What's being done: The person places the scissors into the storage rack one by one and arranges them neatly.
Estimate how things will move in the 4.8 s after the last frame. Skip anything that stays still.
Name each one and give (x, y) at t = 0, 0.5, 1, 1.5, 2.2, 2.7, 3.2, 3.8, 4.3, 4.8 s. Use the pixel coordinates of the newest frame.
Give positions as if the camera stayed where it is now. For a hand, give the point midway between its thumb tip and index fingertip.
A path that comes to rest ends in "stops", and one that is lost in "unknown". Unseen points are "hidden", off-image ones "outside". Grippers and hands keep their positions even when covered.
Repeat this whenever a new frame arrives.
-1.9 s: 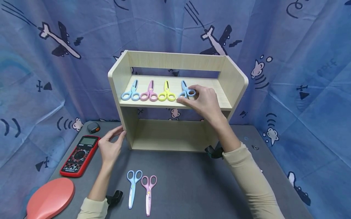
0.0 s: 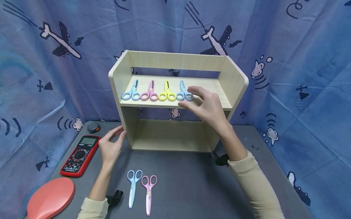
pink safety scissors: (149, 191) (149, 191) (149, 191) (149, 191) (152, 194) (156, 197) (165, 200) (167, 177) (185, 123) (202, 94)
right hand: (189, 97) (178, 131) (162, 172) (156, 180) (158, 184) (163, 191) (175, 200) (180, 180) (194, 133) (206, 102)

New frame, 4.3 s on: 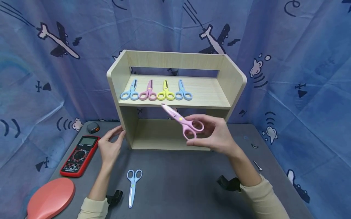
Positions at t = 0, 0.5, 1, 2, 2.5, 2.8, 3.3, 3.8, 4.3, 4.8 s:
pink safety scissors: (184, 122) (200, 93) (205, 88) (201, 90) stops
right hand: (193, 132) (204, 101) (206, 92) (204, 96) (205, 93) (205, 94) (205, 93) (199, 105) (164, 150) (140, 178)

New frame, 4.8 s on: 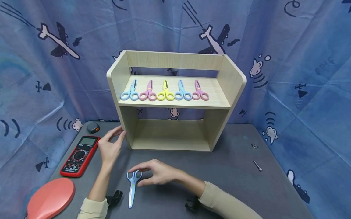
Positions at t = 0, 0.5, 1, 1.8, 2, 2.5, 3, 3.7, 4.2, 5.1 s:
blue safety scissors: (133, 185) (133, 186) (135, 190) (146, 188) (151, 190) (155, 189) (168, 154) (211, 93) (217, 89) (215, 89)
right hand: (140, 178) (141, 181) (142, 181) (156, 187) (163, 190) (167, 193) (177, 162) (215, 102) (219, 94) (221, 92)

